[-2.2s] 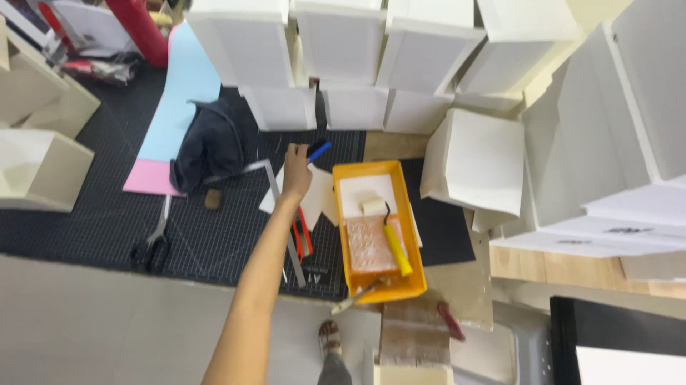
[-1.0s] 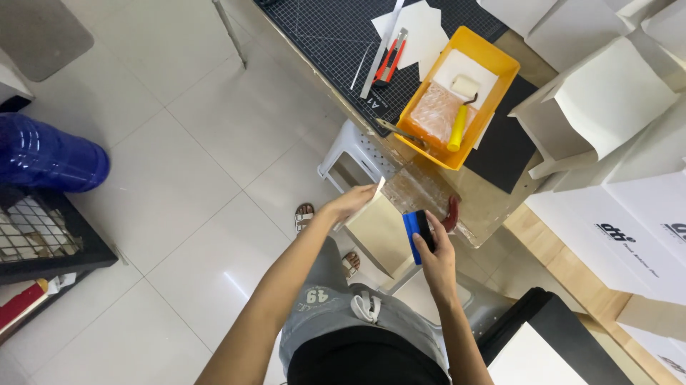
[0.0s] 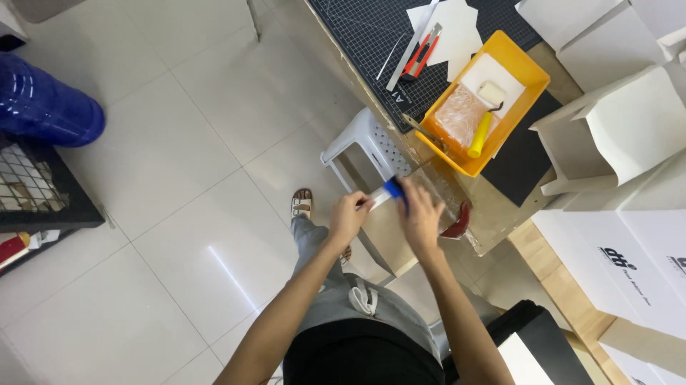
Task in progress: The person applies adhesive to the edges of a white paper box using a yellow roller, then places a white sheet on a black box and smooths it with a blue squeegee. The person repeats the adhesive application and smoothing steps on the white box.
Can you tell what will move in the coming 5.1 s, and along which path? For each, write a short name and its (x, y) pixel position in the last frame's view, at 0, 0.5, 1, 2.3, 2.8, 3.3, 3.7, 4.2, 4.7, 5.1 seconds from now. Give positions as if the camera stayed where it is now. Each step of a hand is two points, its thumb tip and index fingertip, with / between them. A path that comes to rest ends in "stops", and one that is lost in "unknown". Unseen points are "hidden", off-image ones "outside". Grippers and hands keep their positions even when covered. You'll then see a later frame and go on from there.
blue and black squeegee: (396, 189) (392, 196) (403, 192) (407, 187) (420, 193) (386, 189) (396, 184) (442, 206) stops
yellow-handled glue roller: (486, 118) (486, 118) (486, 118) (486, 118) (486, 118) (486, 118) (486, 118) (490, 119) (494, 126) (490, 150)
white paper-covered cardboard box: (388, 233) (385, 237) (385, 236) (397, 236) (397, 232) (387, 235) (393, 231) (399, 231) (397, 222) (397, 222)
left hand: (374, 204)/(372, 204) (362, 216)/(358, 214) (344, 233)/(333, 220) (397, 193)/(394, 189) (394, 186)/(392, 186) (348, 176)/(376, 200) (371, 188)/(379, 202) (400, 180)/(381, 193) (425, 139)/(432, 140) (401, 128)/(419, 122)
right hand: (400, 200)/(402, 178) (395, 206)/(396, 185) (403, 204)/(409, 182) (409, 194)/(413, 173) (419, 205)/(421, 181) (386, 203)/(379, 186) (404, 192)/(407, 172) (468, 162)/(475, 150) (488, 134)/(498, 127) (491, 147)/(493, 137)

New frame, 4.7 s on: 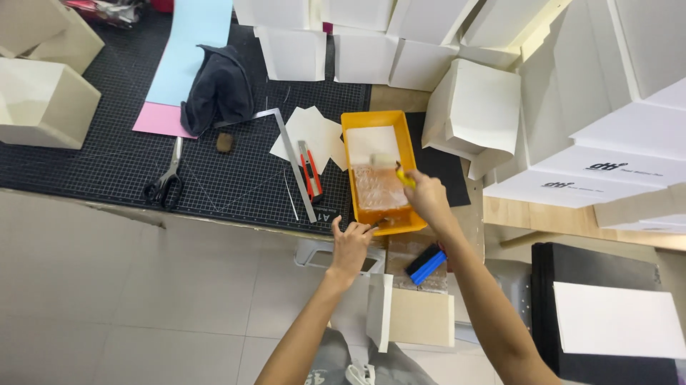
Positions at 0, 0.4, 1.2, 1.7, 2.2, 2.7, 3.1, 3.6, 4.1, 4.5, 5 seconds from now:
yellow-handled glue roller: (399, 171) (414, 196) (409, 171) (450, 248) (432, 332) (445, 337) (446, 335) (426, 309) (432, 303) (498, 315) (477, 324)
left hand: (369, 236)/(375, 232) (352, 262)/(361, 250) (262, 334)/(279, 310) (396, 352)/(382, 325) (384, 348)/(342, 340) (385, 348)/(339, 342) (385, 347)/(340, 340) stops
right hand: (404, 190)/(405, 178) (417, 206)/(410, 193) (420, 186)/(412, 181) (471, 281)/(464, 251) (461, 348)/(441, 338) (471, 352)/(447, 341) (468, 350)/(445, 337) (460, 327)/(438, 315) (461, 317)/(439, 307) (526, 327)/(498, 315) (503, 339)/(480, 326)

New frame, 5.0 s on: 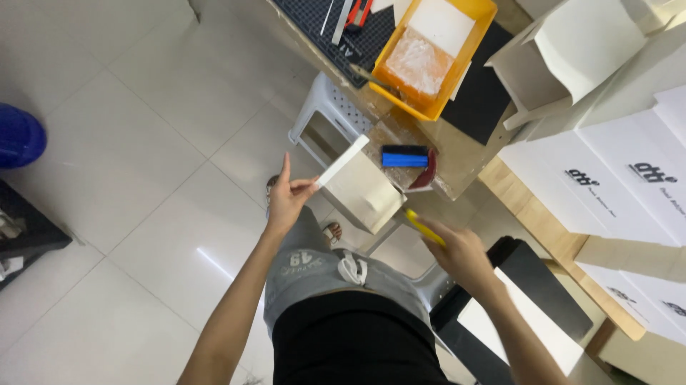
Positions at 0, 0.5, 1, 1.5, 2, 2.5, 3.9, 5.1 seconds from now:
yellow-handled glue roller: (409, 215) (387, 224) (356, 187) (397, 208) (416, 208) (432, 213) (362, 177) (370, 157)
left hand: (316, 183)/(285, 149) (315, 184)/(287, 149) (317, 186)/(288, 154) (316, 183)/(288, 154) (311, 182)/(292, 157) (353, 217)/(340, 203) (342, 208)/(350, 215) (337, 206)/(343, 222)
right hand: (423, 238)/(412, 215) (403, 253)/(393, 232) (371, 210)/(361, 192) (410, 233)/(399, 211) (429, 228)/(419, 208) (448, 234)/(435, 214) (380, 204)/(372, 190) (385, 180)/(376, 164)

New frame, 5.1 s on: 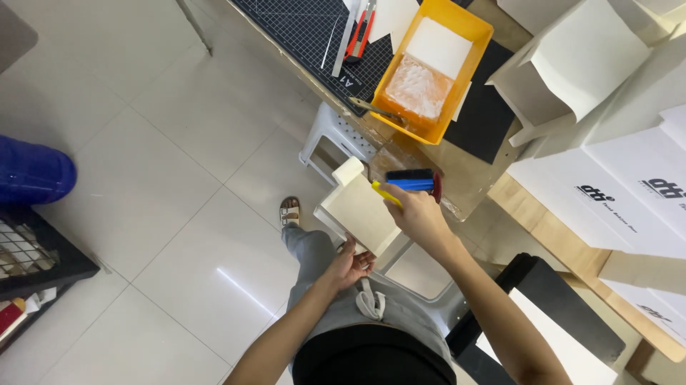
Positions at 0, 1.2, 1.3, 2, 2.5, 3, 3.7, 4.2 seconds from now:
yellow-handled glue roller: (375, 185) (419, 237) (432, 251) (410, 258) (348, 215) (361, 202) (438, 242) (433, 117)
left hand: (348, 230)/(355, 245) (347, 230)/(354, 245) (348, 232)/(355, 245) (349, 232)/(355, 246) (354, 234)/(360, 241) (351, 234)/(355, 243) (343, 236)/(342, 252) (338, 224)/(333, 196)
right hand: (392, 207)/(382, 191) (433, 259)/(422, 241) (440, 269)/(429, 250) (420, 280)/(410, 265) (366, 240)/(356, 225) (377, 228)/(369, 212) (454, 256)/(440, 240) (429, 143)/(450, 127)

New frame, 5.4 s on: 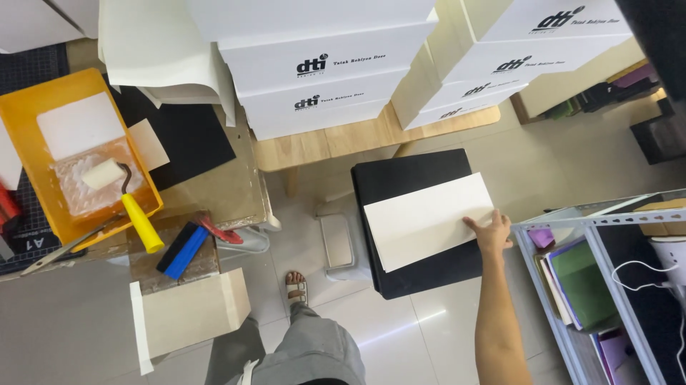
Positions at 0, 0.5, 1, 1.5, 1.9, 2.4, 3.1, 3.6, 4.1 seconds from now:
white paper sheet: (429, 221) (430, 223) (436, 205) (369, 248) (306, 317) (185, 364) (115, 349) (108, 352) (108, 354)
right hand: (463, 217)/(495, 209) (464, 218)/(500, 210) (506, 221)/(507, 223) (446, 247)/(448, 240) (424, 243)/(421, 242) (221, 280)/(231, 280) (156, 281)/(158, 279) (150, 284)/(154, 283) (149, 286)/(154, 284)

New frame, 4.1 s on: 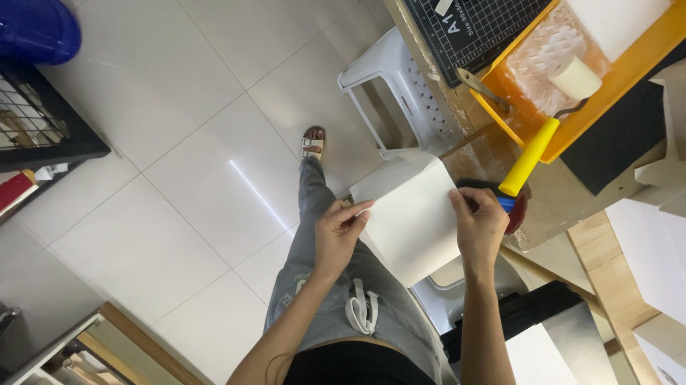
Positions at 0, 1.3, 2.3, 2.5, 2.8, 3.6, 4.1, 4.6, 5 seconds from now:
white paper sheet: (415, 221) (416, 221) (415, 222) (415, 222) (418, 223) (426, 226) (427, 224) (448, 216) (440, 226)
left hand: (367, 213)/(370, 199) (368, 214)/(370, 198) (369, 215)/(371, 198) (369, 215)/(371, 198) (369, 216)/(367, 193) (406, 184)/(400, 131) (364, 189)/(365, 155) outside outside
right hand: (453, 190)/(456, 193) (438, 174)/(449, 177) (441, 174)/(450, 177) (441, 174)/(449, 176) (442, 177)/(458, 165) (448, 172)/(450, 169) (447, 175)/(451, 171) (436, 181)/(438, 177) (444, 179)/(453, 172)

